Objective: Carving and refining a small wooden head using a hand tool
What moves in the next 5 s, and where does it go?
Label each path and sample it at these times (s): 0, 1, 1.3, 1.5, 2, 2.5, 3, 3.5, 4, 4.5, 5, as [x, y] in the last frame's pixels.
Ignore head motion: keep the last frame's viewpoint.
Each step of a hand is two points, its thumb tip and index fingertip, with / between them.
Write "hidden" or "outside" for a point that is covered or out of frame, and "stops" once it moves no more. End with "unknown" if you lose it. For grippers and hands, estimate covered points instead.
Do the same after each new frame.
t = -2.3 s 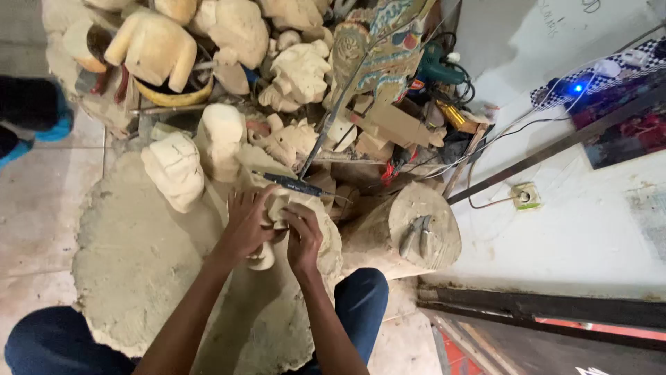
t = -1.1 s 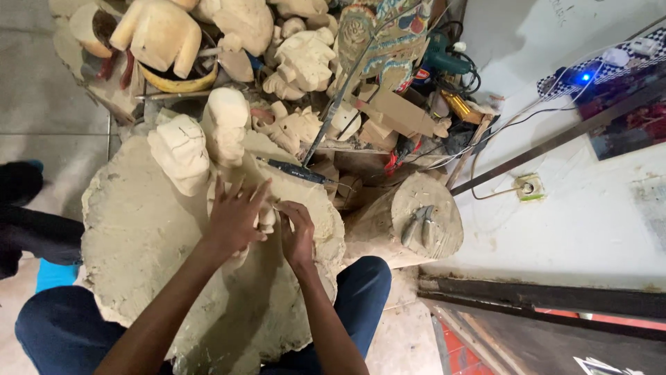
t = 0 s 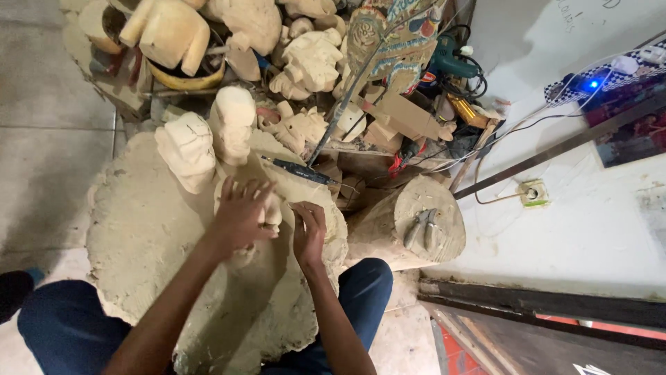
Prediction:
smooth carved wooden monkey figurine: [248, 217] [255, 213] [257, 202] [251, 204] [258, 207] [265, 211] [264, 216] [269, 217] [264, 219] [268, 216] [275, 212]
small folded piece of sandpaper: [296, 211] [300, 211] [293, 200] [265, 203] [282, 197] [300, 201] [287, 203] [287, 199] [291, 202] [301, 197] [291, 200]
left hand: [278, 239]/[275, 184] [281, 222]/[243, 167] [268, 221]/[256, 168] [265, 216]/[249, 173] [272, 217]/[271, 172] [289, 215]/[284, 177] [278, 222]/[268, 188] [280, 236]/[270, 178] [274, 240]/[264, 177] [274, 235]/[266, 174] [282, 228]/[278, 173]
right hand: [295, 210]/[289, 206] [302, 206]/[297, 203] [294, 196]/[288, 194] [268, 203]/[262, 202] [284, 196]/[280, 195] [300, 197]/[295, 197] [290, 204]/[282, 204] [292, 203]/[286, 199] [292, 204]/[283, 200] [297, 196]/[291, 197] [290, 200]/[284, 202]

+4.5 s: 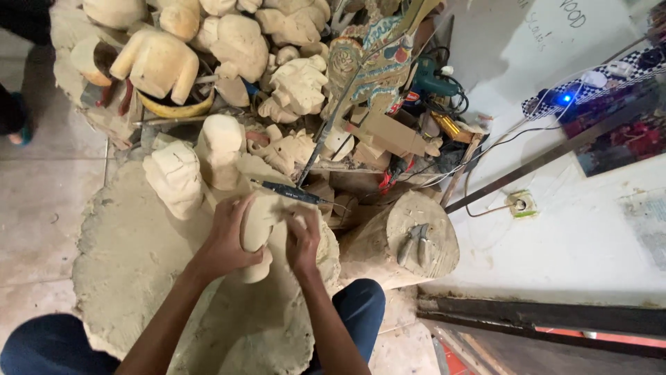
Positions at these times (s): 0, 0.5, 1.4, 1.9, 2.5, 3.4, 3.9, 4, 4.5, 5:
small folded piece of sandpaper: [290, 217] [280, 219] [292, 216] [288, 212] [284, 210] [273, 229] [287, 221] [298, 218] [289, 215] [276, 218]
left hand: [264, 255]/[255, 194] [272, 248]/[267, 193] [271, 261]/[267, 203] [271, 252]/[264, 195] [268, 257]/[266, 200] [270, 248]/[269, 191] [271, 249]/[270, 192] [271, 253]/[267, 196] stops
right hand: [286, 215]/[280, 216] [280, 220]/[274, 222] [291, 213]/[285, 215] [294, 212]/[284, 211] [291, 208]/[278, 205] [274, 229]/[268, 228] [283, 220]/[277, 220] [297, 221]/[284, 214] [288, 213]/[282, 217] [279, 220]/[271, 217]

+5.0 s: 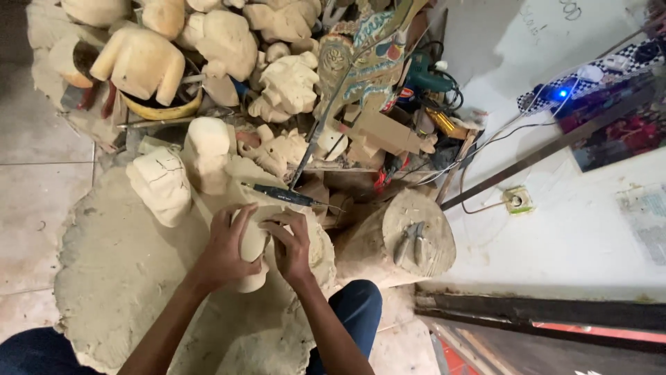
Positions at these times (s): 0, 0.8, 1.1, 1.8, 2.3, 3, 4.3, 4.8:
smooth carved wooden monkey figurine: [253, 245] [257, 241] [256, 233] [232, 222] [248, 208] [248, 203] [252, 197] [252, 197]
rough wooden figurine with pen marks: [160, 185] [160, 185] [160, 185] [160, 185] [160, 185] [160, 185] [238, 249] [232, 249]
small folded piece of sandpaper: [266, 225] [293, 212] [298, 223] [269, 215] [285, 211] [292, 205] [280, 242] [266, 247]
left hand: [260, 266]/[258, 205] [268, 261]/[261, 202] [266, 250]/[248, 193] [252, 204]/[252, 185] [267, 227]/[240, 182] [248, 224]/[239, 189] [244, 258]/[228, 223] [230, 251]/[217, 225]
right hand: [269, 227]/[261, 225] [293, 209]/[288, 205] [299, 223]/[294, 218] [273, 214]/[265, 210] [281, 204]/[279, 196] [296, 203]/[293, 195] [284, 242]/[277, 240] [266, 248]/[259, 246]

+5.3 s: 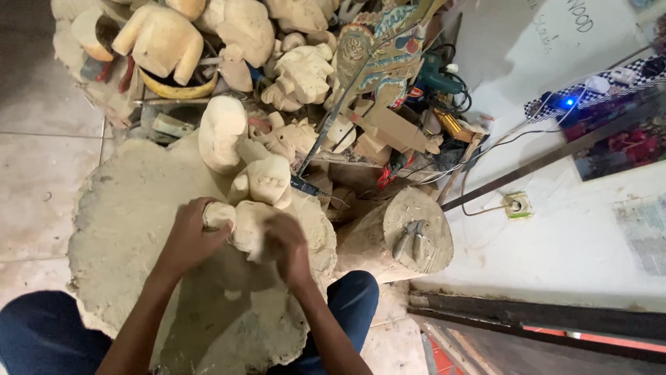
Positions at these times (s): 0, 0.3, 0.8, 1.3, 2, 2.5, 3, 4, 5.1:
smooth carved wooden monkey figurine: [264, 180] [264, 180] [264, 180] [267, 177] [222, 172] [158, 150] [168, 154] stops
rough wooden figurine with pen marks: [240, 224] [245, 228] [233, 237] [233, 237] [233, 237] [233, 237] [233, 237] [249, 219] [255, 214]
small folded piece of sandpaper: [267, 237] [261, 234] [260, 229] [260, 229] [260, 229] hidden hidden [272, 214] [268, 221]
left hand: [232, 225]/[217, 205] [235, 234]/[224, 212] [240, 203]/[232, 180] [269, 193]/[249, 161] [226, 196]/[197, 157] [171, 169]/[131, 136] [173, 189]/[133, 156] [249, 246]/[232, 198] [258, 244]/[245, 192]
right hand: [267, 229]/[264, 229] [253, 246]/[254, 232] [289, 202]/[297, 181] [262, 205]/[282, 162] [226, 206]/[236, 149] [163, 180]/[174, 118] [238, 209]/[237, 179] [274, 214]/[269, 211] [269, 223]/[263, 223]

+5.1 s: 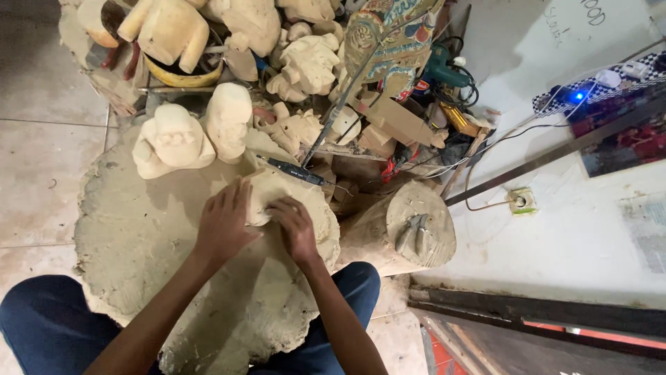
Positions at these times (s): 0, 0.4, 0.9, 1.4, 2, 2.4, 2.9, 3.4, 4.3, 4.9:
small folded piece of sandpaper: [272, 210] [283, 199] [279, 199] [285, 186] [279, 180] [282, 187] [285, 184] [288, 184] [303, 180] [298, 186]
left hand: [261, 234]/[249, 181] [265, 225]/[246, 181] [266, 220]/[236, 179] [271, 217]/[234, 184] [275, 207]/[273, 158] [276, 208]/[278, 163] [276, 210]/[272, 161] [280, 204]/[277, 158] stops
right hand: [272, 213]/[266, 212] [289, 202]/[284, 198] [278, 201]/[274, 198] [286, 188]/[280, 186] [282, 182]/[277, 176] [281, 189]/[273, 188] [287, 185]/[280, 182] [289, 186]/[282, 186] [304, 183]/[299, 175] [299, 184]/[291, 184]

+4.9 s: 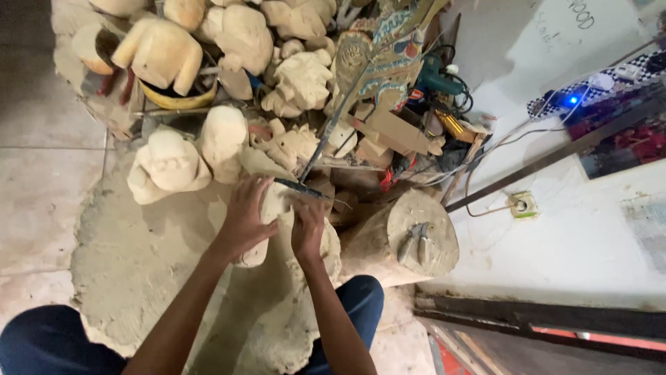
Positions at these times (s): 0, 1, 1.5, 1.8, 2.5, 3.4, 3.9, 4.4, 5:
small folded piece of sandpaper: [296, 204] [293, 198] [289, 199] [282, 197] [290, 199] [293, 210] [284, 201] [287, 204] [294, 198]
right hand: [296, 202]/[288, 203] [295, 199]/[289, 197] [290, 202]/[284, 199] [283, 200]/[275, 197] [290, 194]/[287, 191] [290, 208]/[287, 207] [285, 205]/[280, 204] [286, 202]/[283, 200] [295, 201]/[290, 198]

